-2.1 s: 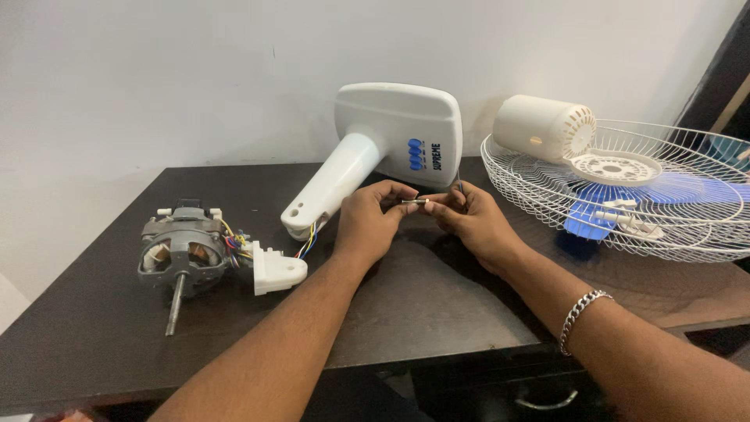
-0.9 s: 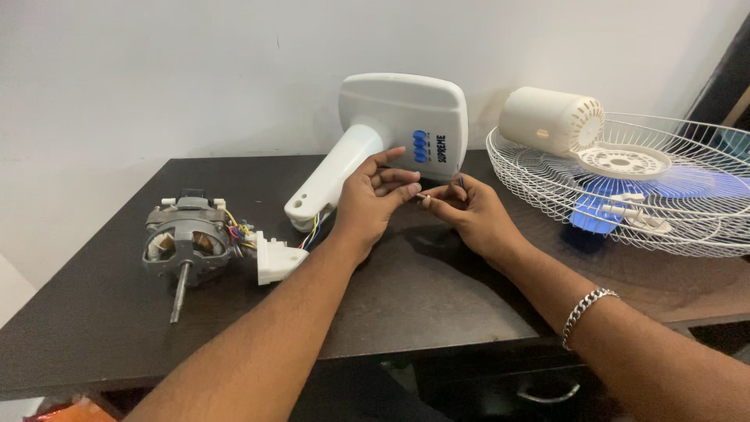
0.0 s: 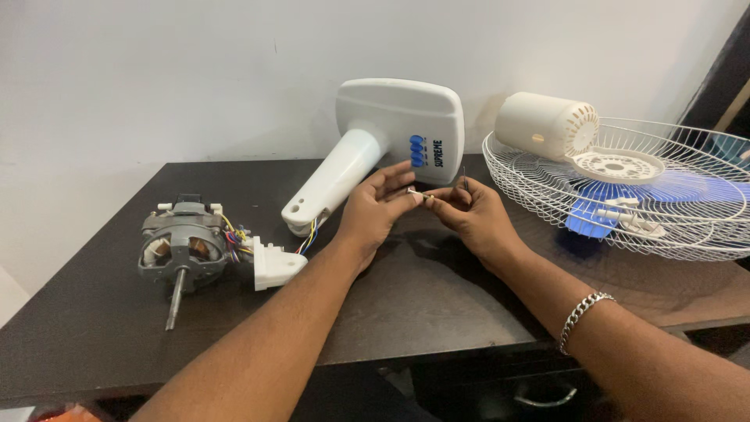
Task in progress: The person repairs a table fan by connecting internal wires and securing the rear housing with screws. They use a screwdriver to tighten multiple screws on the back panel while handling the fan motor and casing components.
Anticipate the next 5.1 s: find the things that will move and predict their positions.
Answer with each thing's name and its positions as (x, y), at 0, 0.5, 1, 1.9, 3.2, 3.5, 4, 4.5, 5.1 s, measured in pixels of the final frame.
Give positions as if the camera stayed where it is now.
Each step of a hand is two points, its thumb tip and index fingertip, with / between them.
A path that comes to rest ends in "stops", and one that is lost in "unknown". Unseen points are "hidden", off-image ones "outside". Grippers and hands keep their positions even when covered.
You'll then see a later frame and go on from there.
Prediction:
metal bolt with nut: (422, 197) (422, 197) (423, 196) (431, 198) (425, 202) (428, 201) (431, 199) (496, 214) (554, 244)
small blue screwdriver: (463, 183) (463, 184) (464, 183) (465, 182) (468, 184) (471, 183) (469, 181) (517, 205) (540, 214)
left hand: (417, 195)/(411, 169) (414, 187)/(414, 199) (419, 178)/(420, 193) (426, 198)/(425, 195) (411, 186)/(412, 192) (427, 208)/(410, 171) (430, 197)/(432, 191) (421, 198)/(409, 182) (431, 204)/(417, 188)
right hand: (431, 200)/(456, 205) (432, 203)/(452, 207) (431, 200)/(450, 203) (433, 198)/(445, 203) (436, 203)/(440, 201) (442, 201)/(469, 205) (440, 197)/(470, 203) (505, 231)/(508, 219) (523, 241)/(549, 232)

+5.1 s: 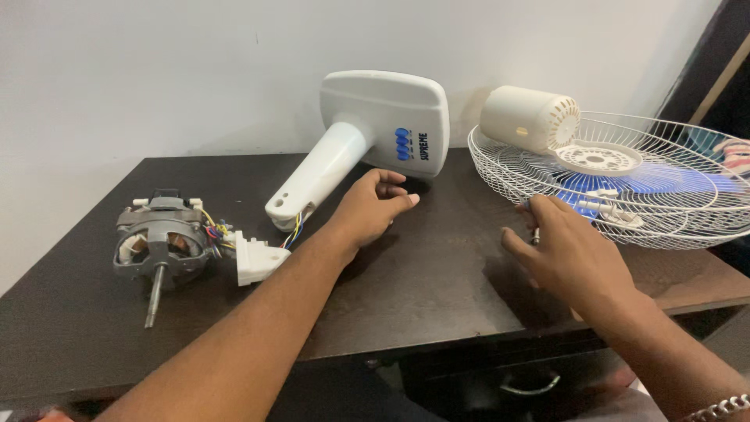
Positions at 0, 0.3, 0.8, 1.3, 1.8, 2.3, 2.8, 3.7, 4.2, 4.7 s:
small blue screwdriver: (523, 207) (474, 191) (473, 106) (452, 100) (482, 114) (445, 199) (437, 140) (469, 172) (435, 145) (393, 157)
white fan base with black bottom plate: (379, 130) (379, 130) (378, 131) (374, 139) (393, 165) (380, 204) (352, 222) (343, 227) (341, 188) (344, 173)
fan motor with white bracket: (163, 241) (163, 241) (193, 239) (214, 210) (228, 187) (250, 167) (250, 167) hidden hidden hidden
left hand: (416, 199)/(403, 184) (322, 152)/(302, 131) (244, 228)/(216, 177) (248, 193)/(203, 141) (233, 203)/(207, 157) (289, 188)/(249, 161) (237, 193)/(169, 176) (331, 139)/(333, 140) (292, 200)/(271, 166) (291, 181)/(276, 165)
right hand: (507, 234)/(532, 225) (447, 222)/(470, 214) (420, 150)/(469, 124) (408, 150)/(452, 112) (425, 162)/(471, 131) (391, 237)/(412, 208) (380, 196)/(425, 148) (390, 239)/(440, 174) (377, 200)/(421, 157) (398, 169)/(377, 181)

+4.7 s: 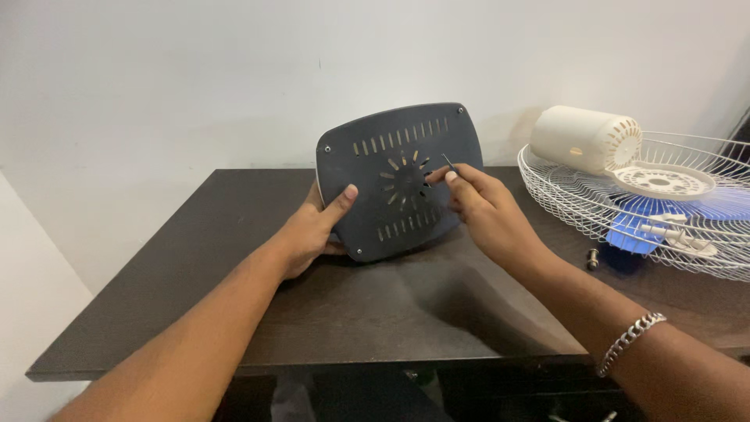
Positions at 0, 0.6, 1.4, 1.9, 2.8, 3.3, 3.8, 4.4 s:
small blue screwdriver: (451, 168) (361, 157) (351, 152) (351, 152) (348, 154) (348, 152) (353, 152) (351, 137)
white fan base with black bottom plate: (400, 182) (397, 194) (401, 197) (400, 197) (400, 199) (401, 200) (400, 199) (417, 209)
left hand: (353, 187)/(336, 172) (352, 193)/(346, 162) (359, 198)/(342, 159) (357, 195)/(344, 158) (357, 197)/(339, 158) (360, 201)/(338, 164) (340, 175)/(350, 161) (372, 184)/(368, 166)
right hand: (456, 179)/(433, 191) (370, 163)/(356, 182) (367, 156)/(354, 175) (366, 156)/(352, 177) (353, 155)/(363, 166) (362, 150)/(376, 173) (371, 151)/(383, 153) (362, 139)/(376, 145)

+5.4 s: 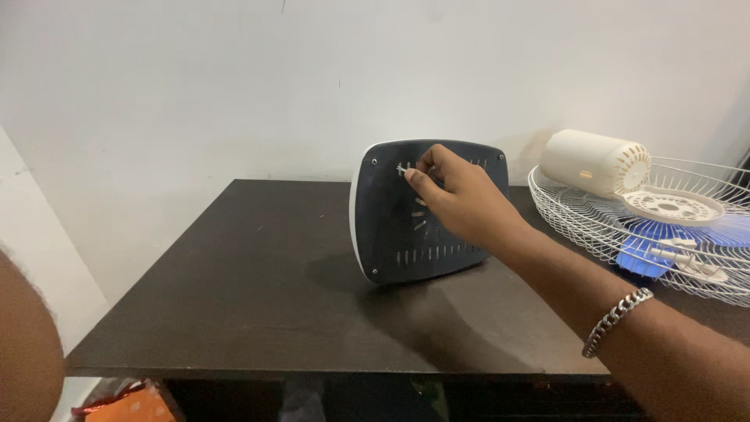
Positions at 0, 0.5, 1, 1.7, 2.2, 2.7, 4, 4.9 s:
small blue screwdriver: (404, 171) (399, 170) (396, 164) (370, 163) (376, 181) (379, 188) (379, 189) (376, 163)
right hand: (406, 171)/(418, 183) (405, 178)/(415, 186) (404, 171)/(389, 192) (380, 170)/(363, 191) (380, 174)/(363, 196) (381, 176)/(359, 198) (380, 175)/(362, 198) (387, 170)/(403, 190)

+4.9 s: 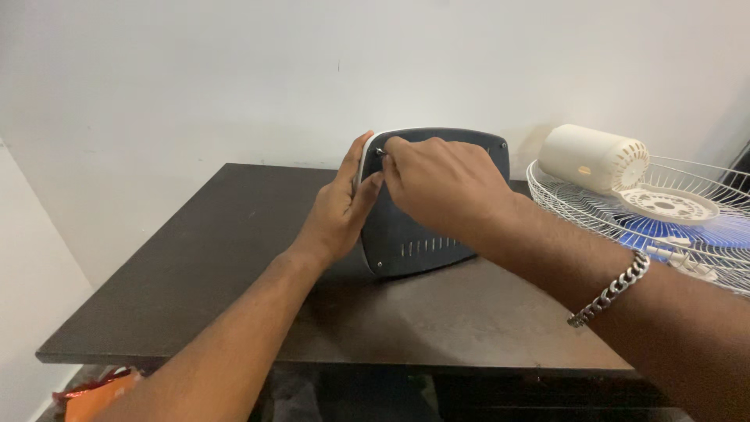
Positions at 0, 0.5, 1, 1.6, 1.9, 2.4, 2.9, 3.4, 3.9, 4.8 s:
small blue screwdriver: (383, 152) (389, 149) (386, 151) (386, 144) (386, 143) (394, 144) (387, 147) (388, 154) (404, 141) (391, 156)
left hand: (377, 176)/(366, 134) (373, 174)/(366, 133) (374, 175)/(366, 133) (391, 160)/(388, 137) (382, 154)/(383, 150) (380, 159)/(383, 151) (379, 156)/(380, 153) (380, 159)/(380, 153) (381, 158)/(369, 125) (385, 159)/(385, 135)
right hand: (394, 160)/(409, 181) (400, 154)/(399, 165) (399, 155)/(399, 175) (398, 150)/(416, 163) (389, 147)/(406, 139) (407, 149)/(406, 142) (394, 148)/(387, 142) (398, 144)/(391, 162) (429, 131)/(426, 134) (392, 159)/(401, 165)

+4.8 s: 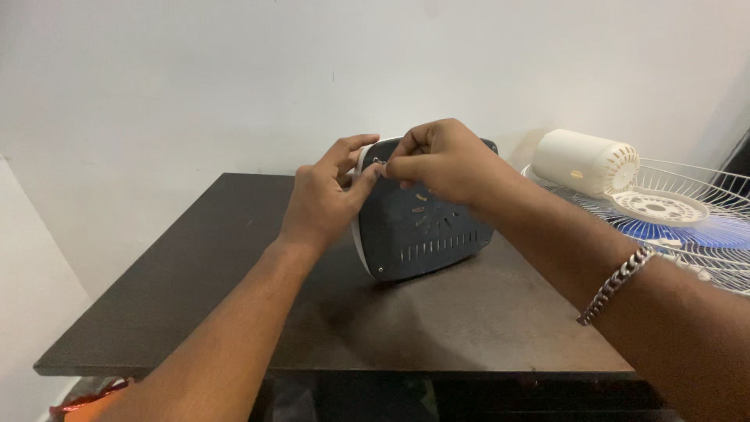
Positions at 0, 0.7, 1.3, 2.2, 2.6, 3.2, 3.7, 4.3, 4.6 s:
small blue screwdriver: (386, 165) (408, 175) (390, 168) (389, 185) (392, 182) (392, 181) (379, 169) (381, 167) (387, 166)
left hand: (380, 168)/(379, 144) (381, 173)/(367, 134) (396, 204)/(367, 163) (392, 211)/(372, 174) (394, 212)/(373, 175) (394, 212)/(374, 173) (392, 212)/(364, 173) stops
right hand: (387, 168)/(396, 173) (392, 165)/(397, 182) (399, 172)/(386, 195) (395, 177)/(379, 199) (396, 172)/(380, 196) (396, 174)/(383, 193) (385, 168)/(369, 182) (396, 169)/(384, 193) (398, 161)/(388, 178)

